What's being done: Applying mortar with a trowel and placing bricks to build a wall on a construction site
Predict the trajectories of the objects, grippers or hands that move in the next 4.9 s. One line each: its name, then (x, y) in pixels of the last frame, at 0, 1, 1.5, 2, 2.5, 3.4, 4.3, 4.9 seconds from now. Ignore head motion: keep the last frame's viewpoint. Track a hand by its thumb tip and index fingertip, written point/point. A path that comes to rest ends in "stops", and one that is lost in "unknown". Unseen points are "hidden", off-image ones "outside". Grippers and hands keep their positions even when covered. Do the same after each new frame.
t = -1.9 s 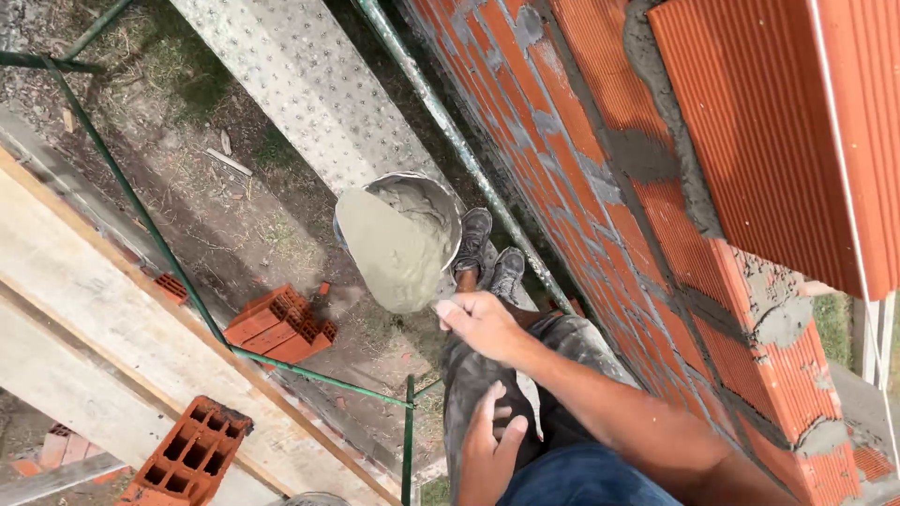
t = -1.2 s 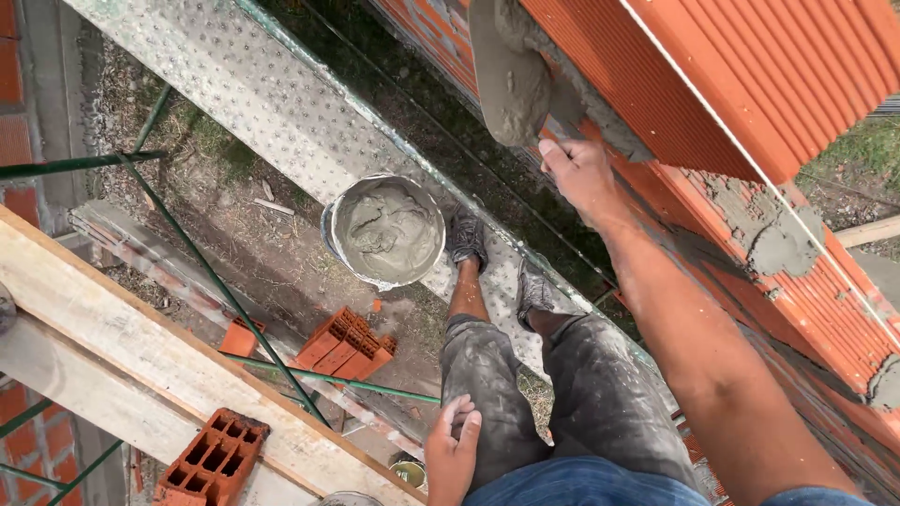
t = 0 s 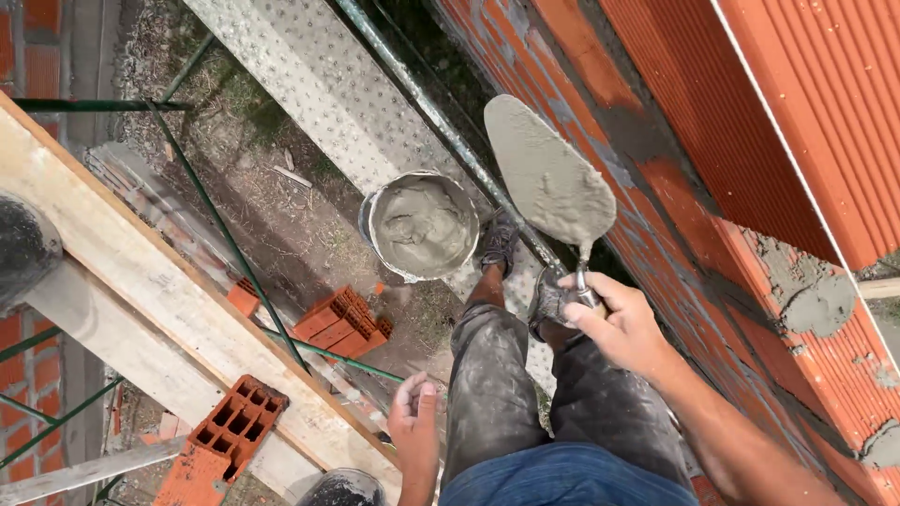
steel bricklaying trowel: (553, 180) (721, 296) (530, 237) outside outside (793, 107) outside outside
left hand: (426, 386)/(424, 374) (468, 339)/(462, 327) (507, 276)/(480, 249) (828, 155)/outside (837, 161)/outside (818, 159)/outside (654, 304)/(626, 237) (418, 401)/(406, 388)
right hand: (569, 309)/(561, 289) (719, 346)/(699, 376) (603, 364)/(617, 365) outside (776, 28)/(768, 45) (834, 188)/(830, 197) outside outside

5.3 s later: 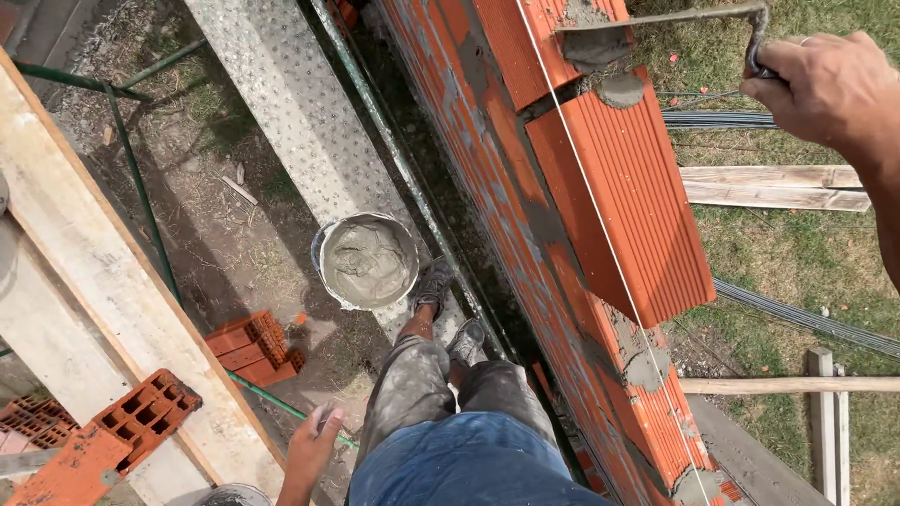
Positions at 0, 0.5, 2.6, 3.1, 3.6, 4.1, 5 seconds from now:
steel bricklaying trowel: (672, 18) (792, 332) hidden (757, 33) (502, 191) (378, 268) (347, 276)
left hand: (339, 411)/(333, 403) (338, 430)/(332, 416) (289, 453)/(288, 441) (288, 454)/(286, 443) (339, 491)/(338, 476) (399, 429)/(382, 413) (379, 427)/(370, 414)
right hand: (742, 83)/(772, 82) (846, 408)/(854, 400) unknown

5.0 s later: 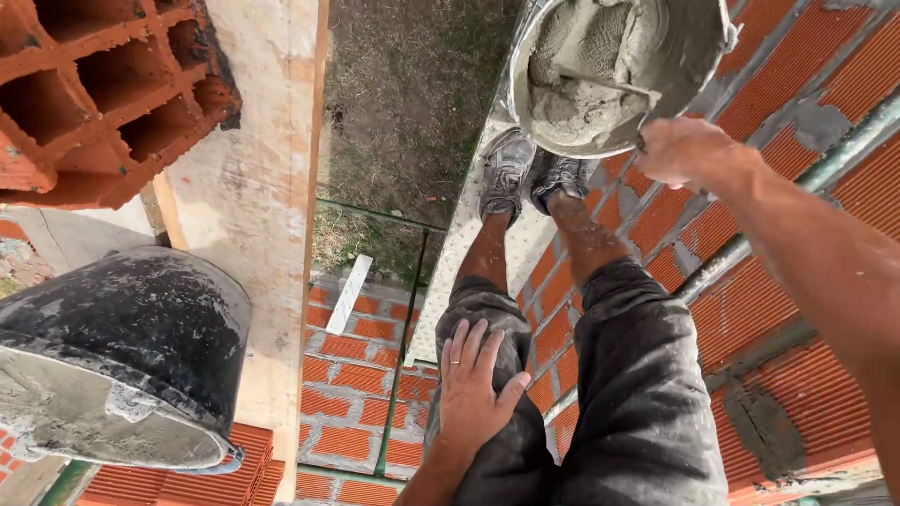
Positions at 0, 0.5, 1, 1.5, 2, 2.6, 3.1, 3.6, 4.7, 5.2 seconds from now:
steel bricklaying trowel: (607, 84) (666, 92) (624, 75) (612, 116) outside outside outside outside hidden outside
left hand: (526, 379)/(504, 336) (530, 377)/(506, 337) (495, 370)/(476, 333) (503, 361)/(483, 321) (595, 379)/(576, 325) (663, 465)/(611, 390) outside/(558, 472) outside/(586, 464) outside/(590, 445) outside/(595, 456)
right hand: (652, 162)/(654, 174) (674, 185)/(678, 191) (640, 114)/(656, 149) (641, 166)/(644, 196) outside outside outside outside unknown

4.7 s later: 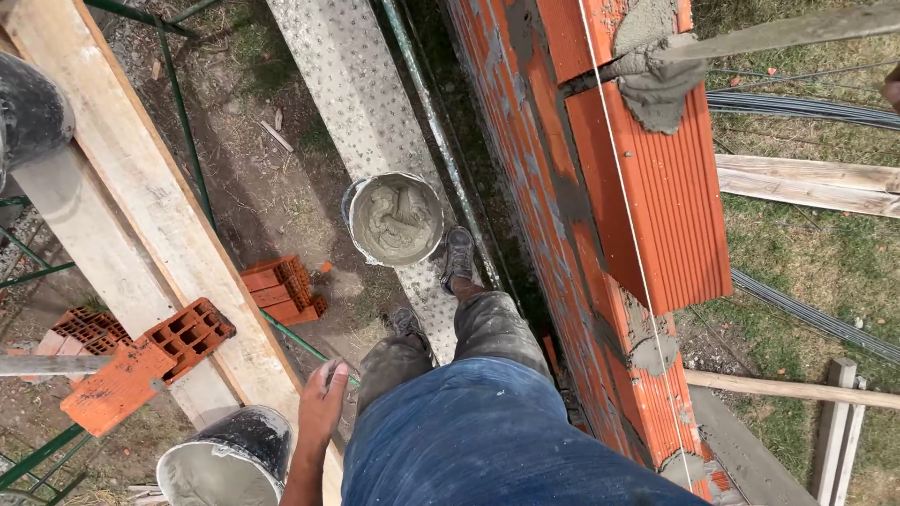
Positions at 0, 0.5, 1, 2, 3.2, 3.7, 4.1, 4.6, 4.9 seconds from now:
steel bricklaying trowel: hidden (768, 52) (799, 59) (707, 146) (746, 187) (556, 261) (593, 133) (581, 185) (556, 135)
left hand: (343, 368)/(341, 360) (343, 371)/(340, 362) (345, 372)/(339, 365) (355, 353)/(355, 348) (636, 200)/(624, 211) (498, 170)/(505, 153) (353, 301)/(352, 290) (335, 366)/(338, 357) (330, 377)/(332, 369)

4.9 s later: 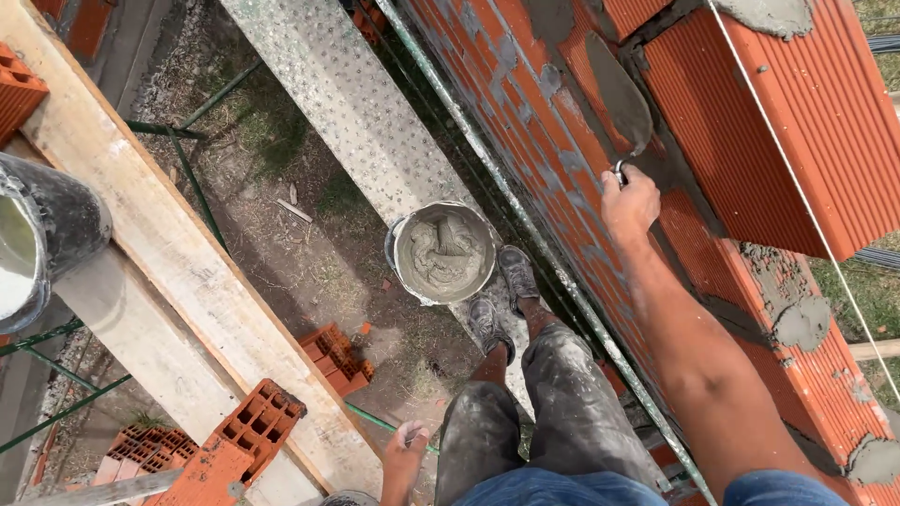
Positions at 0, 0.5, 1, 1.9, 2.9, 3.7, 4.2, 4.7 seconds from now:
steel bricklaying trowel: (622, 98) (707, 258) (597, 64) (681, 321) (571, 43) (707, 227) (509, 227) (585, 150)
left hand: (424, 433)/(422, 424) (424, 429)/(423, 419) (432, 415)/(427, 406) (442, 420)/(440, 409) (459, 449)/(449, 446) (446, 445)/(441, 432) (462, 395)/(454, 380) (842, 186)/outside
right hand: (609, 177)/(619, 175) (677, 319)/(686, 325) (568, 102)/(570, 105) (665, 361)/(664, 361) (547, 72)/(546, 102) (661, 279)/(659, 322) (572, 316)/(593, 320) unknown

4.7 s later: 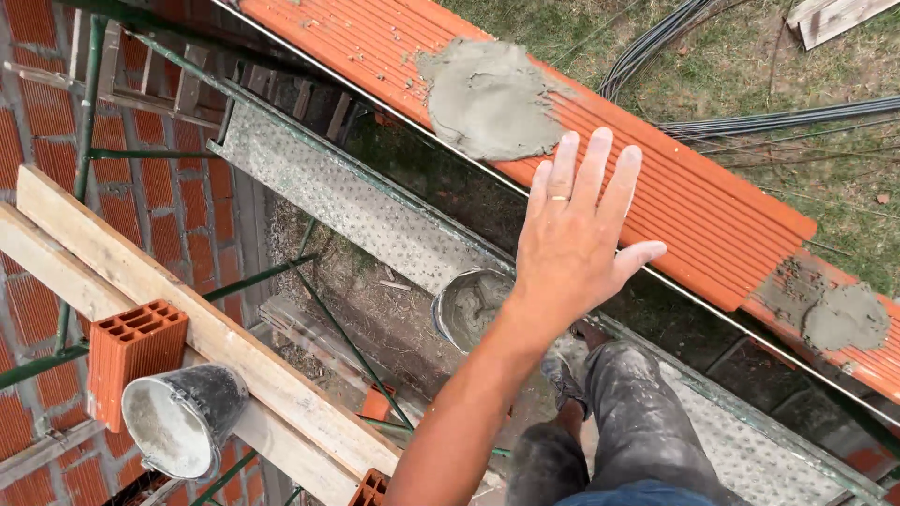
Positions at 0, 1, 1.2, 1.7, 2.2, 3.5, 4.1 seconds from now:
steel bricklaying trowel: (468, 263) (551, 75) (546, 68) (546, 73) (564, 95) outside (512, 310)
left hand: (657, 259)/(630, 158) (683, 238)/(636, 160) (686, 236)/(635, 162) (672, 249)/(628, 163) (671, 249)/(627, 161) (452, 410)/(442, 401) (469, 357)/(459, 355)

